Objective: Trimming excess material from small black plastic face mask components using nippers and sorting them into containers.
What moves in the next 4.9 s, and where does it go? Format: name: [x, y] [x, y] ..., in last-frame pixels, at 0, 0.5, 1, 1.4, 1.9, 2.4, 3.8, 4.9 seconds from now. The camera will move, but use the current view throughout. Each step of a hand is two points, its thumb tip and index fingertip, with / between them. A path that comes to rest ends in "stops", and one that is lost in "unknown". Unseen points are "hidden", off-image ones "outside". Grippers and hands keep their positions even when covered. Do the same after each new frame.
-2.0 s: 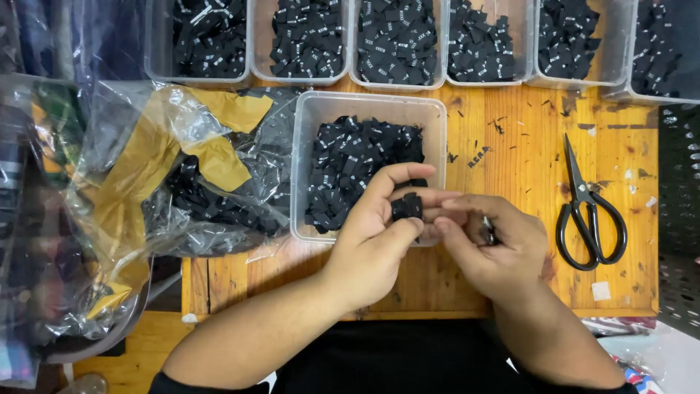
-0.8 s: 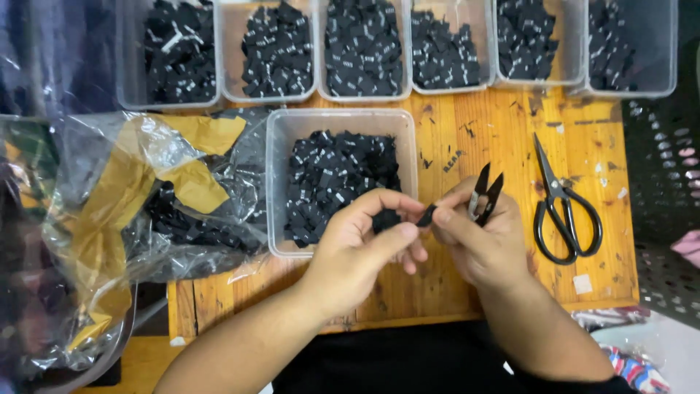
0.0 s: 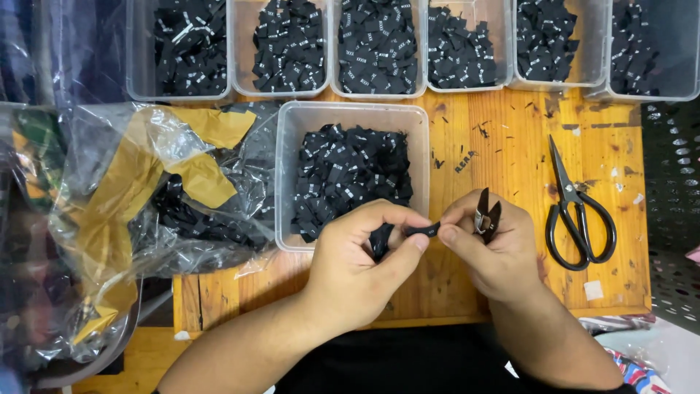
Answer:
small black thread nippers: [486, 217] [484, 223] [474, 228] [482, 228] [476, 228] [475, 223] [431, 228] [432, 232]
handful of small black pieces: [380, 240] [375, 238] [380, 237] [377, 241] [379, 244] [382, 244] [365, 238] [366, 241]
small black strip piece: [424, 230] [417, 231] [424, 226] [416, 232] [425, 235] [426, 238] [412, 221] [414, 227]
left hand: [423, 235]/[430, 228] [420, 234]/[421, 233] [429, 235]/[434, 224] [419, 235]/[424, 235] [418, 240]/[418, 243] [428, 244]/[428, 244] [414, 227]/[414, 222] [416, 233]/[417, 225]
right hand: [441, 228]/[444, 227] [446, 230]/[446, 218] [429, 234]/[438, 232] [439, 234]/[440, 225] [434, 236]/[438, 233] [441, 238]/[441, 238] [435, 247]/[416, 231] [434, 248]/[422, 243]

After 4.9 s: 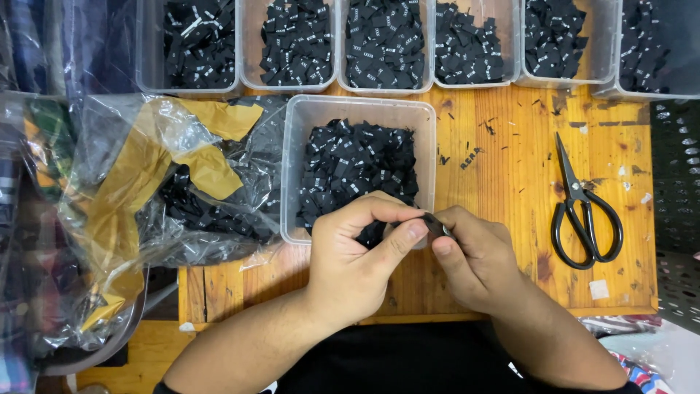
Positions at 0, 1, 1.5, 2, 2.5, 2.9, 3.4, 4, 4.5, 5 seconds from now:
small black thread nippers: [437, 227] [439, 229] [456, 222] [481, 224] [505, 211] [501, 210] [502, 211] [470, 226] [463, 231] [482, 227]
handful of small black pieces: [372, 233] [374, 234] [373, 234] [383, 244] [379, 232] [342, 225] [370, 234] [400, 242] [403, 262] [403, 231]
small black strip piece: [420, 220] [425, 221] [427, 221] [438, 225] [447, 214] [418, 200] hidden hidden hidden hidden
left hand: [422, 226]/[423, 218] [426, 227]/[424, 222] [426, 224]/[430, 215] [430, 229]/[444, 212] [430, 226]/[435, 213] [396, 204]/[397, 209] [191, 87]/[179, 67] [398, 228]/[437, 193] [418, 237]/[450, 204] [409, 233]/[442, 186]
right hand: [439, 242]/[427, 238] [439, 242]/[427, 238] [460, 238]/[447, 242] [450, 233]/[445, 219] [466, 218]/[460, 214] [480, 231]/[462, 195] [478, 227]/[460, 200] [429, 234]/[428, 216] [424, 239]/[426, 233] [437, 238]/[439, 225]

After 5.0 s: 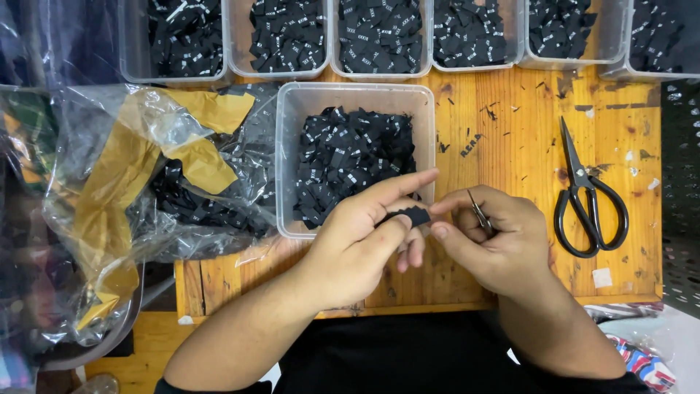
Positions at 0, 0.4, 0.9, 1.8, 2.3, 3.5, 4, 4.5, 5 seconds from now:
small black thread nippers: [480, 214] [487, 207] [495, 200] [488, 209] [444, 217] [438, 220] stops
handful of small black pieces: [398, 220] [399, 220] [394, 220] [387, 229] [372, 216] [375, 219] stops
small black strip piece: [417, 216] [427, 213] [432, 210] [431, 215] [417, 204] [419, 208] stops
left hand: [404, 222]/[438, 172] [418, 220]/[443, 180] [435, 221]/[441, 206] [433, 221]/[434, 213] [411, 207]/[418, 200] [416, 212]/[416, 203] [419, 215]/[418, 204] stops
right hand: [434, 226]/[436, 212] [439, 215]/[447, 211] [444, 213]/[452, 212] [441, 218]/[444, 215] [453, 239]/[432, 219] [437, 239]/[415, 216] [436, 240]/[420, 224] [435, 239]/[423, 229] [435, 238]/[424, 229]

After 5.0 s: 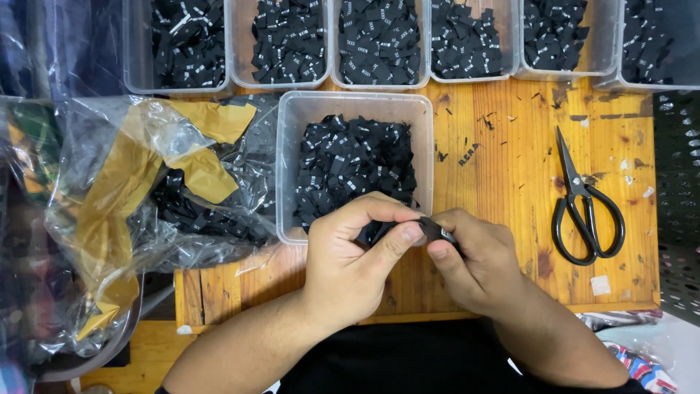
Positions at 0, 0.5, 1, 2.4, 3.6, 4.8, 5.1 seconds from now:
small black thread nippers: [437, 231] [438, 232] [438, 231] [480, 216] [482, 231] [488, 234] [488, 238]
small black strip piece: [418, 222] [417, 223] [420, 224] [435, 228] [431, 239] [435, 244] [438, 246]
left hand: [420, 227]/[418, 219] [420, 228]/[418, 220] [420, 228]/[421, 222] [433, 234]/[433, 231] [434, 248]/[436, 232] [434, 251]/[433, 256] [436, 253]/[436, 257]
right hand: [435, 248]/[424, 238] [433, 247]/[425, 240] [434, 246]/[426, 240] [453, 226]/[451, 230] [443, 237]/[442, 231] [447, 240]/[449, 237] [451, 244]/[449, 239]

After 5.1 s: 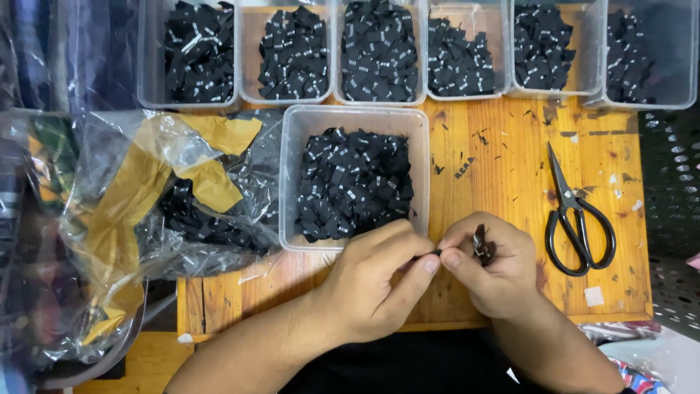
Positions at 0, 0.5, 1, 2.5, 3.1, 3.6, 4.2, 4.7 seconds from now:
small black thread nippers: [481, 246] [483, 254] [483, 247] [433, 244] stops
handful of small black pieces: hidden hidden [380, 271] [361, 251] [362, 250] [363, 251] [363, 252] [367, 255]
small black strip piece: [434, 253] [439, 267] [429, 248] [412, 232] [412, 232] [413, 232] [416, 231] [419, 236]
left hand: [432, 259]/[432, 263] [442, 272]/[438, 275] [422, 252]/[438, 239] [413, 238]/[413, 228] [415, 239]/[416, 229] stops
right hand: [447, 251]/[445, 247] [448, 261]/[444, 255] [498, 267]/[446, 246] [435, 260]/[423, 249] [435, 260]/[423, 250] [435, 260]/[423, 251] [444, 255]/[428, 244] [437, 258]/[423, 247]

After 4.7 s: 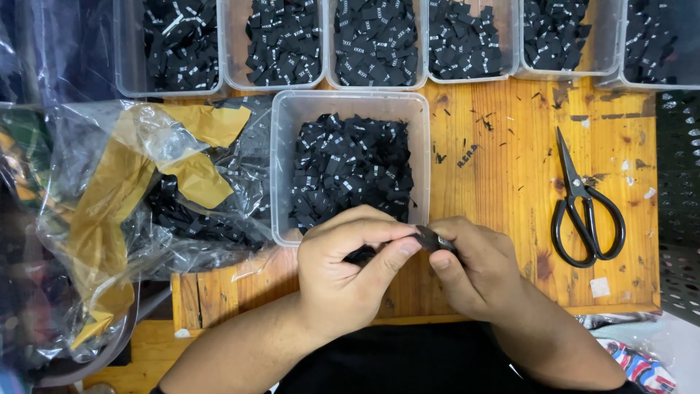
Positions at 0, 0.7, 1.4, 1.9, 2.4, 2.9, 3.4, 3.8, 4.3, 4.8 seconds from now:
small black thread nippers: [435, 241] [451, 233] [465, 229] [460, 224] [459, 228] [458, 224] [461, 231] [462, 229] [462, 237] [461, 239]
handful of small black pieces: [361, 256] [358, 254] [349, 257] [339, 244] [103, 108] [168, 118] [346, 190] [351, 220] [360, 233] [376, 243]
small black strip piece: [416, 235] [411, 226] [414, 239] [409, 217] hidden hidden hidden hidden hidden hidden
small black strip piece: hidden hidden hidden hidden hidden hidden hidden [394, 218] [412, 235] [429, 231]
left hand: [416, 241]/[417, 232] [411, 232]/[416, 221] [413, 248]/[406, 233] [398, 233]/[399, 217] [134, 54]/[134, 44] [193, 82]/[210, 62] [354, 186]/[382, 142] [382, 209]/[393, 206] [403, 226]/[403, 218] [420, 238]/[420, 231]
right hand: [436, 257]/[422, 243] [456, 248]/[439, 242] [467, 247]/[447, 235] [463, 242]/[444, 228] [462, 245]/[442, 227] [461, 239]/[438, 224] [464, 247]/[441, 229] [464, 243]/[442, 227] [431, 251]/[438, 226] [433, 239]/[439, 238]

